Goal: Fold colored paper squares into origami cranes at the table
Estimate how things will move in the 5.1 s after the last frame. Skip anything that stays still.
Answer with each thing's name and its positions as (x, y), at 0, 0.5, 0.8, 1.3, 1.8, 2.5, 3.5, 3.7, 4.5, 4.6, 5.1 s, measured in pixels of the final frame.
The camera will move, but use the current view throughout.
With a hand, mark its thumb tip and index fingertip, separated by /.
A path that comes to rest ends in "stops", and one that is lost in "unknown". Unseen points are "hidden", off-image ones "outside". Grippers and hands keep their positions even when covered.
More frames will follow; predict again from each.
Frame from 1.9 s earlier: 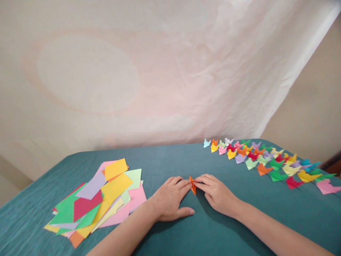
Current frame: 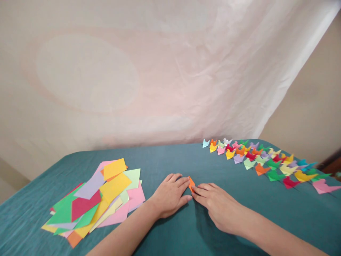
left hand: (191, 197)/(193, 183) (192, 197)/(195, 183) (192, 190)/(195, 185) (190, 184)/(187, 183) (190, 185)/(188, 184) (196, 181)/(195, 184) (199, 185)/(198, 188) (200, 185)/(198, 188) (199, 182)/(198, 184) stops
right hand: (208, 209)/(191, 196) (207, 208)/(192, 203) (208, 212)/(191, 201) (204, 202)/(194, 201) (195, 191)/(192, 182) (195, 184)/(194, 177) (200, 180)/(194, 178) (200, 180)/(194, 179) (200, 180)/(199, 182) stops

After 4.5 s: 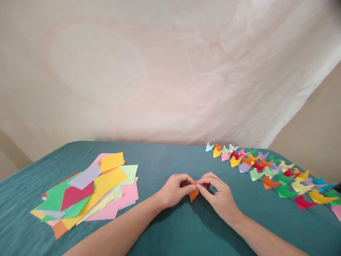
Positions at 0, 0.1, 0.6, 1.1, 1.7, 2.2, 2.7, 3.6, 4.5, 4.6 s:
left hand: (198, 187)/(197, 189) (198, 187)/(197, 189) (198, 187)/(197, 189) (198, 185)/(197, 188) (197, 184)/(195, 187) (196, 181)/(193, 186) (196, 178)/(195, 184) (199, 186)/(197, 186) stops
right hand: (199, 185)/(198, 187) (200, 186)/(198, 188) (200, 186)/(198, 188) (199, 185)/(198, 188) (199, 185)/(199, 190) (199, 186)/(198, 191) (197, 189)/(194, 196) (202, 184)/(201, 187) stops

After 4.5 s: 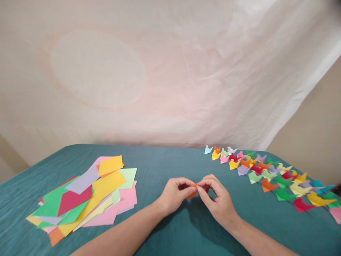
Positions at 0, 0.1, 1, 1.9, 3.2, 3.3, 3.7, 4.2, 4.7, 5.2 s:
right hand: (201, 189)/(201, 189) (201, 189)/(200, 189) (201, 189)/(199, 189) (200, 190)/(198, 191) (200, 189)/(199, 192) (200, 189)/(200, 192) (200, 189)/(199, 194) (199, 190)/(197, 193) (196, 191)/(196, 197) (197, 192)/(197, 199)

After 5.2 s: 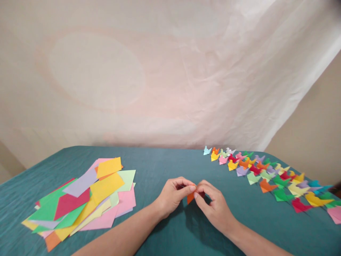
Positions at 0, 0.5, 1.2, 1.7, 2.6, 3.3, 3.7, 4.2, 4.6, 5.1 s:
orange folded origami paper: (191, 194) (191, 197) (194, 192) (194, 195) (192, 188) (193, 185) (190, 186) (190, 189) (188, 192) (188, 194)
left hand: (196, 188)/(196, 190) (197, 188)/(195, 192) (196, 188)/(193, 189) (197, 191)/(194, 185) (194, 186)/(190, 182) (192, 184)/(189, 180) (188, 182)/(186, 179) (188, 185)/(187, 181) (183, 194)/(187, 193) (184, 199)/(190, 198)
right hand: (196, 193)/(196, 201) (196, 195)/(196, 202) (199, 189)/(199, 196) (198, 187)/(197, 193) (195, 189)/(196, 196) (192, 193)/(196, 200) (199, 189)/(196, 188) (198, 194)/(191, 193) (193, 195)/(190, 198) (194, 198)/(186, 199)

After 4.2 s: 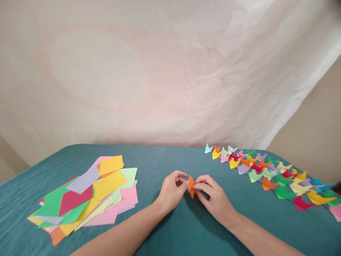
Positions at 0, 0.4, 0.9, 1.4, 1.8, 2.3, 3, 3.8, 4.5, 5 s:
orange folded origami paper: (191, 186) (190, 190) (190, 192) stops
left hand: (189, 183)/(189, 179) (184, 191)/(188, 191) (186, 196)/(191, 196) (187, 198)/(194, 196) (187, 198)/(192, 197) (187, 198)/(190, 199) (188, 198)/(191, 198) (190, 199)/(195, 193) (191, 207)/(194, 193) (192, 210)/(193, 194)
right hand: (199, 191)/(192, 190) (195, 192)/(191, 195) (195, 196)/(188, 196) (194, 200)/(189, 195) (196, 202)/(189, 196) (200, 199)/(189, 194) (196, 195)/(192, 197) (194, 190)/(195, 195) (195, 190)/(195, 195) (195, 190)/(194, 191)

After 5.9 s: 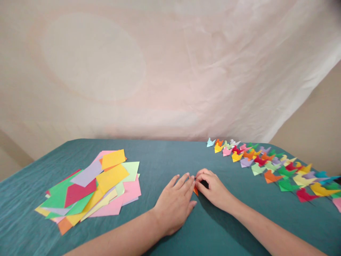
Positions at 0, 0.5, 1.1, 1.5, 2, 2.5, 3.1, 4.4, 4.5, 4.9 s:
left hand: (198, 203)/(198, 184) (201, 206)/(197, 184) (200, 205)/(196, 184) (199, 205)/(195, 184) (199, 206)/(195, 185) (197, 201)/(194, 187) (196, 199)/(195, 188) (198, 199)/(196, 189) (198, 199)/(196, 188) (193, 195)/(198, 190)
right hand: (197, 182)/(197, 187) (197, 183)/(197, 185) (199, 183)/(198, 185) (202, 190)/(194, 188) (201, 192)/(195, 190) (205, 192)/(196, 189) stops

